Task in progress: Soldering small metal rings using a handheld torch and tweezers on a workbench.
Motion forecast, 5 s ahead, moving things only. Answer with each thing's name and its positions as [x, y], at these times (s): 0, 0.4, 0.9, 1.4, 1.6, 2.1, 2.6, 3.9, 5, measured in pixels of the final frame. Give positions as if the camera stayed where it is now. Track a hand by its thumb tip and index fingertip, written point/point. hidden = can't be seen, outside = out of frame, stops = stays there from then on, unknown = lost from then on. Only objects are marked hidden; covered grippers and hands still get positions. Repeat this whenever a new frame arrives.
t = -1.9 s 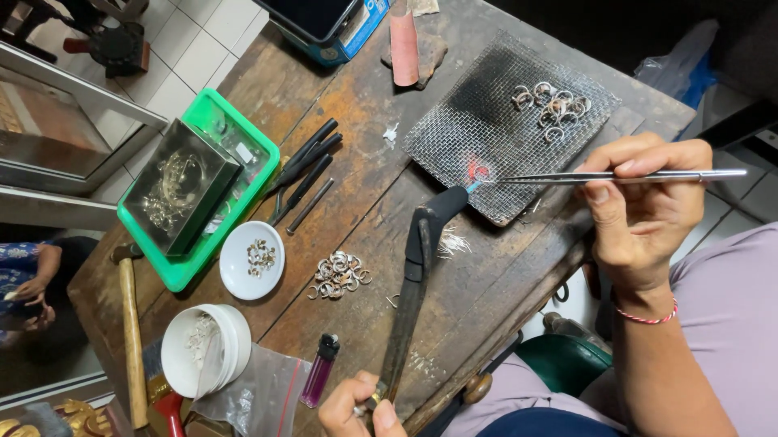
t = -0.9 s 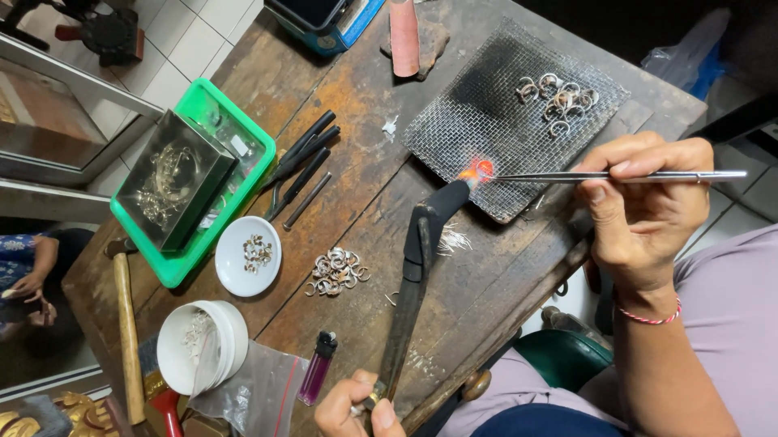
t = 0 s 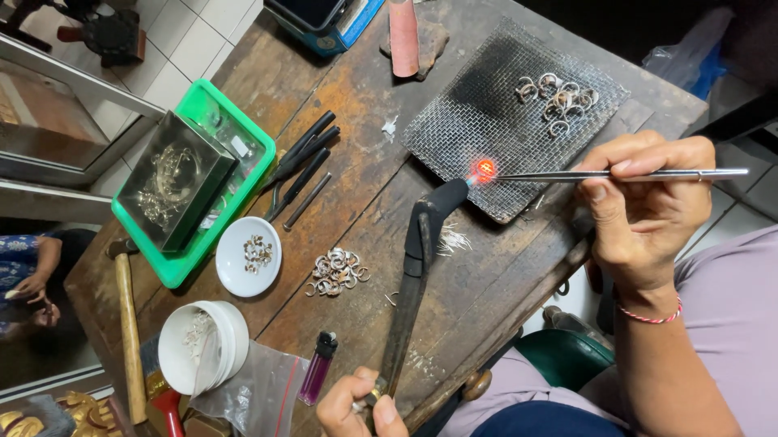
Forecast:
black handheld soldering torch: [411, 285] [416, 284] [412, 286] [411, 287] [411, 287] [409, 285] [391, 286] [399, 280] [378, 280]
long steel tweezers: [624, 176] [624, 175] [624, 175] [626, 175] [624, 177] [623, 176] [631, 174] [480, 326] [615, 216]
left hand: [382, 397]/[360, 383] [384, 397]/[362, 385] [383, 401]/[361, 388] [381, 401]/[362, 385] [382, 399]/[362, 384] [381, 398]/[361, 384] [373, 401]/[357, 400] [369, 418]/[350, 389] [350, 413]/[335, 394]
right hand: [593, 176]/[635, 171] [593, 177]/[633, 172] [593, 174]/[634, 170] [593, 175]/[635, 171] [594, 176]/[634, 171] [592, 174]/[632, 173] [602, 174]/[642, 173] [448, 325]/[465, 324] [577, 202]/[622, 210]

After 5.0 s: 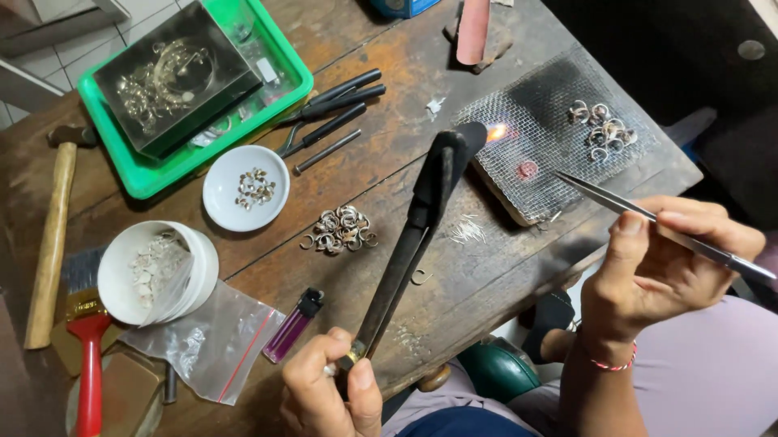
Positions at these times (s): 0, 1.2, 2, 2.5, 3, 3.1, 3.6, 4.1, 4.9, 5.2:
black handheld soldering torch: [413, 239] [381, 237] [406, 237] [412, 238] [420, 240] [417, 240] [413, 245] [399, 242] [419, 248] [420, 247]
long steel tweezers: [666, 228] [702, 196] [646, 275] [517, 290] [511, 286] [512, 286] [638, 223] [661, 226] [650, 221] [636, 209]
small silver ring: [528, 169] [567, 174] hidden hidden hidden hidden hidden hidden hidden hidden
small silver ring: [418, 277] [418, 277] [418, 277] [418, 277] [418, 277] [426, 270] [542, 160] [529, 162] stops
left hand: [358, 365]/[338, 345] [346, 355]/[319, 336] [365, 365]/[338, 336] [366, 374]/[342, 341] [368, 374]/[346, 340] [367, 371]/[346, 340] [369, 360]/[347, 341] [362, 354]/[339, 339] [373, 355]/[353, 337] [373, 355]/[352, 339]
right hand: [636, 209]/[672, 225] [699, 191]/[725, 199] [615, 253]/[648, 269] [501, 298]/[514, 292] [498, 289]/[505, 290] [496, 289]/[508, 291] [606, 207]/[643, 222] [630, 210]/[665, 220] [631, 207]/[656, 219] [614, 198]/[641, 208]

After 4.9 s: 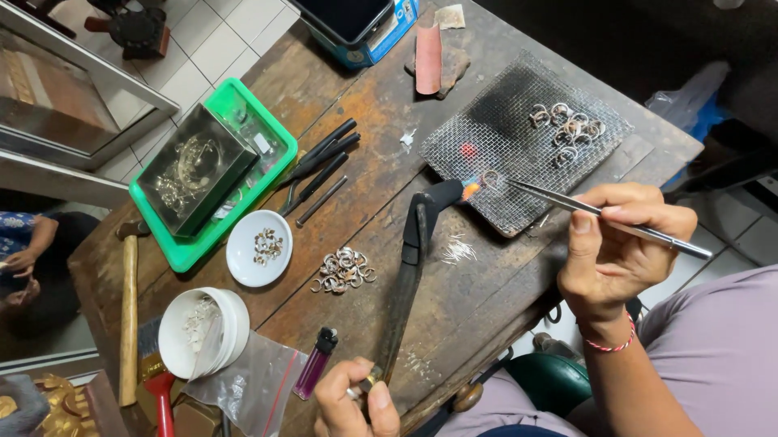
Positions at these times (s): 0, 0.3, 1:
long steel tweezers: [609, 218] [593, 209] [606, 212]
right hand: [587, 208]/[616, 216] [569, 202]/[598, 207] [587, 204]/[622, 209]

